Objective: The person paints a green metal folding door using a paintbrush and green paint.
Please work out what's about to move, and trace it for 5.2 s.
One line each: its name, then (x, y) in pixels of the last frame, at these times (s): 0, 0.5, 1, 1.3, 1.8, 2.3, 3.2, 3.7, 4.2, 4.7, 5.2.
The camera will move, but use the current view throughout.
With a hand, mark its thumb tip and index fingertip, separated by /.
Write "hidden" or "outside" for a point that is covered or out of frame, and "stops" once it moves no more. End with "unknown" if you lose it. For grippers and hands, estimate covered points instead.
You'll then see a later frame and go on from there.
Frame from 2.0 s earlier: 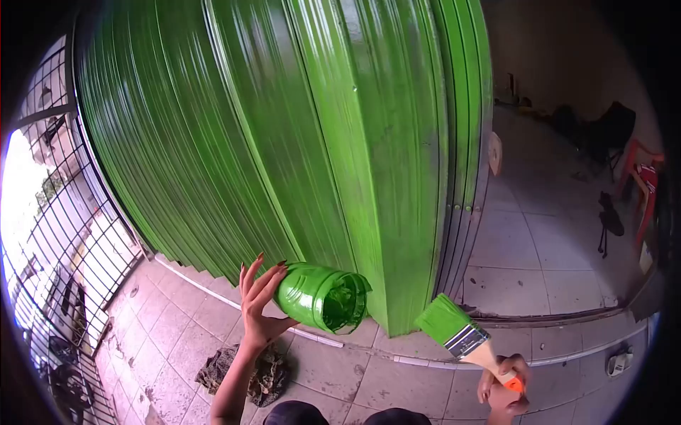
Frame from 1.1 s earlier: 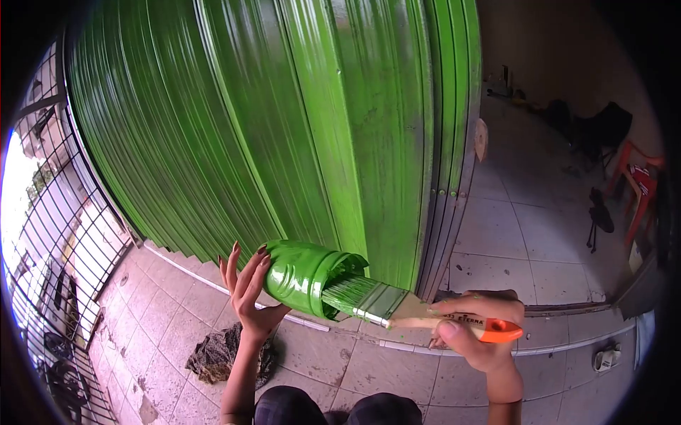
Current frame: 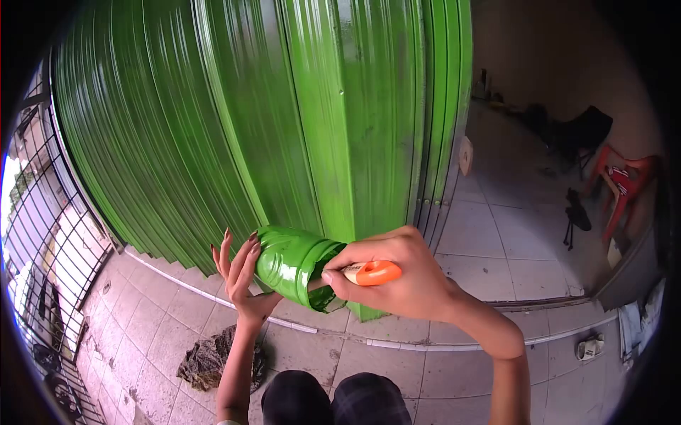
green plastic paint container: (299, 267) (333, 274) (367, 280) (359, 291) (357, 295) (353, 290) stops
paintbrush with orange-tipped handle: (335, 278) (384, 266) (425, 290) (432, 292) (433, 273) (421, 287) (415, 229) (441, 86) (424, 170) (432, 183) (434, 220)
left hand: (288, 275)/(259, 245) (328, 305)/(301, 259) (356, 315)/(333, 260) (350, 322)/(327, 271) (352, 325)/(329, 276) (348, 322)/(326, 275) (341, 324)/(321, 275) stops
right hand: (330, 281)/(333, 272) (379, 263)/(376, 267) (425, 293)/(422, 277) (434, 283)/(427, 284) (457, 269)/(439, 257) (440, 283)/(430, 276) (419, 243)/(413, 235) (455, 97)/(429, 77) (433, 181)/(418, 171) (437, 200)/(427, 190) (438, 237)/(432, 229)

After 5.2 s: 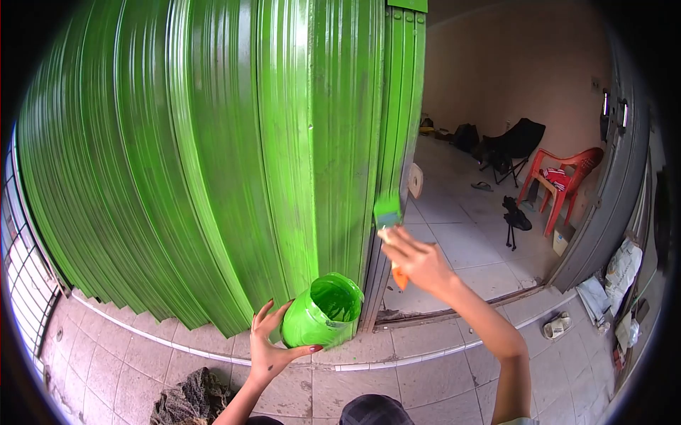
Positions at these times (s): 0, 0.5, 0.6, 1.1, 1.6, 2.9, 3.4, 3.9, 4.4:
paintbrush with orange-tipped handle: (392, 239) (395, 234) (392, 239) (398, 239) (414, 147) (425, 151) (412, 196) (410, 226) (412, 192)
right hand: (397, 254)/(391, 248) (399, 248)/(399, 244) (397, 256)/(397, 255) (409, 252)/(407, 255) (421, 165)/(424, 168) (431, 175)/(444, 181) (426, 215)/(430, 216) (419, 246)/(429, 244) (427, 216)/(431, 213)

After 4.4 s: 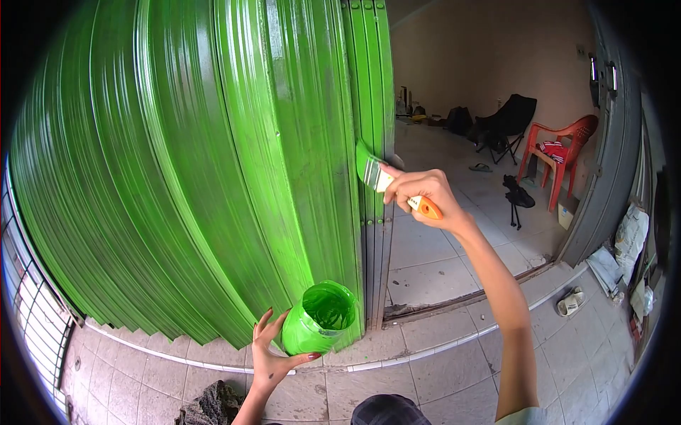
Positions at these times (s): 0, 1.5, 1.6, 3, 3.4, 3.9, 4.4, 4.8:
green plastic paint container: (318, 320) (319, 320) (318, 320) (317, 321) (306, 316) (255, 303) (238, 297) (259, 304)
paintbrush with orange-tipped handle: (394, 186) (404, 123) (400, 120) (412, 107) (422, 237) (366, 341) (322, 347) (323, 299)
left hand: (318, 356)/(289, 314) (319, 359)/(286, 316) (318, 358)/(286, 316) (318, 358)/(286, 315) (307, 349)/(269, 307) (238, 311)/(198, 280) (211, 292)/(172, 266) (248, 315)/(208, 279)
right hand: (413, 209)/(416, 205) (406, 137)/(398, 126) (403, 129)/(396, 120) (415, 115)/(405, 107) (425, 253)/(423, 233) (403, 362)/(388, 353) (319, 347)/(293, 339) (304, 314)/(292, 299)

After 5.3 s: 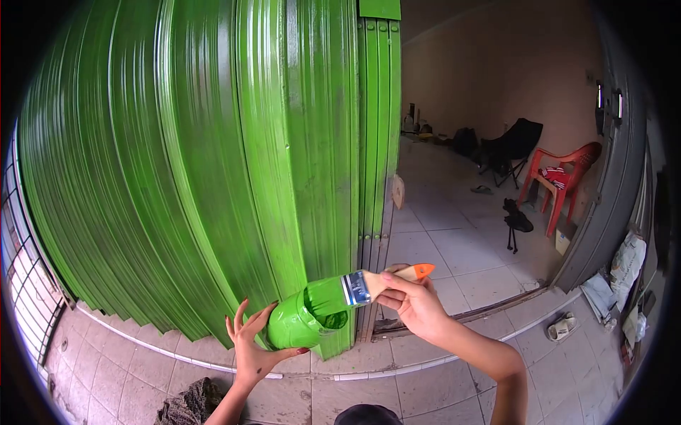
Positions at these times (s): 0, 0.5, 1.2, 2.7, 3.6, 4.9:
paintbrush with orange-tipped handle: (370, 286) (388, 232) (386, 227) (410, 172) (387, 227) (352, 185)
right hand: (387, 275)/(386, 270) (384, 237)/(388, 246) (385, 227)/(384, 231) (410, 169)/(411, 173) (384, 240)/(381, 236) (349, 186)/(351, 179)

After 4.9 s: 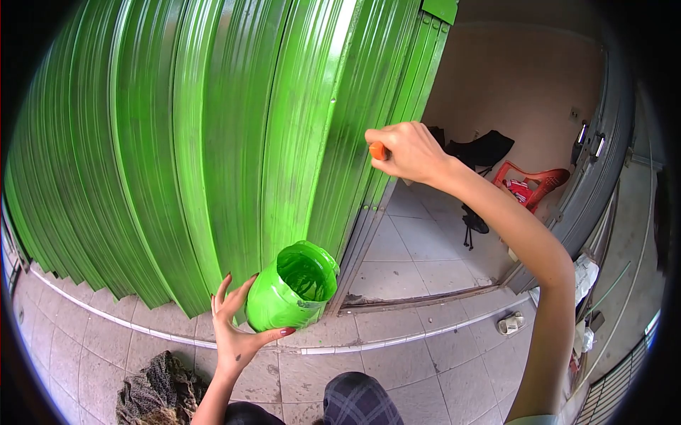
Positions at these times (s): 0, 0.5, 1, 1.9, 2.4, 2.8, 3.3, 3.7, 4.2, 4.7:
green plastic paint container: hidden hidden hidden (286, 287) (247, 272) (246, 249) (259, 250) (260, 260) (261, 258) (286, 270)
paintbrush with orange-tipped handle: (381, 153) (370, 157) (369, 149) (421, 148) (409, 257) (406, 254) (380, 246) (346, 254) (361, 227) (357, 253)
right hand: (378, 154)/(381, 148) (379, 159)/(389, 155) (374, 158)/(384, 153) (402, 142)/(408, 147) (415, 270)/(413, 249) (428, 255)/(411, 240) (367, 252)/(365, 234) (332, 264)/(335, 248) (355, 225)/(349, 235) (376, 235)/(369, 254)

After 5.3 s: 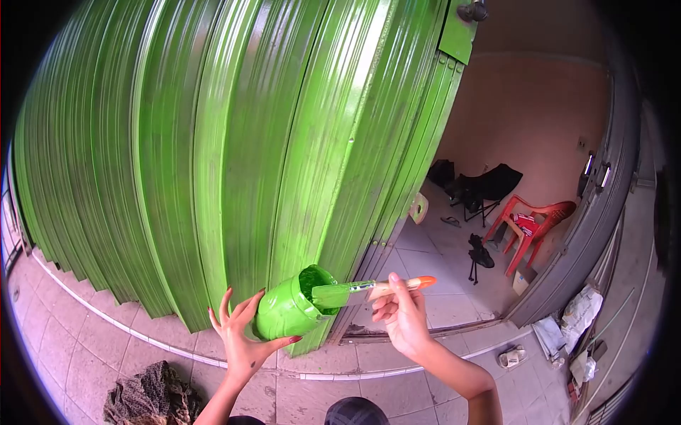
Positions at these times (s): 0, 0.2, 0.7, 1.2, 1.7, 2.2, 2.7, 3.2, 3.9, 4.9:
paintbrush with orange-tipped handle: (372, 290) (366, 292) (408, 207) (369, 205) (375, 201) (378, 205) (381, 205) (390, 215) (395, 195) (376, 210)
right hand: (394, 276)/(380, 290) (393, 278)/(381, 291) (399, 208)/(416, 201) (379, 211)/(387, 200) (385, 208)/(393, 201) (384, 207)/(396, 201) (391, 209)/(400, 201) (395, 213)/(406, 210) (394, 193)/(403, 190) (385, 207)/(388, 200)

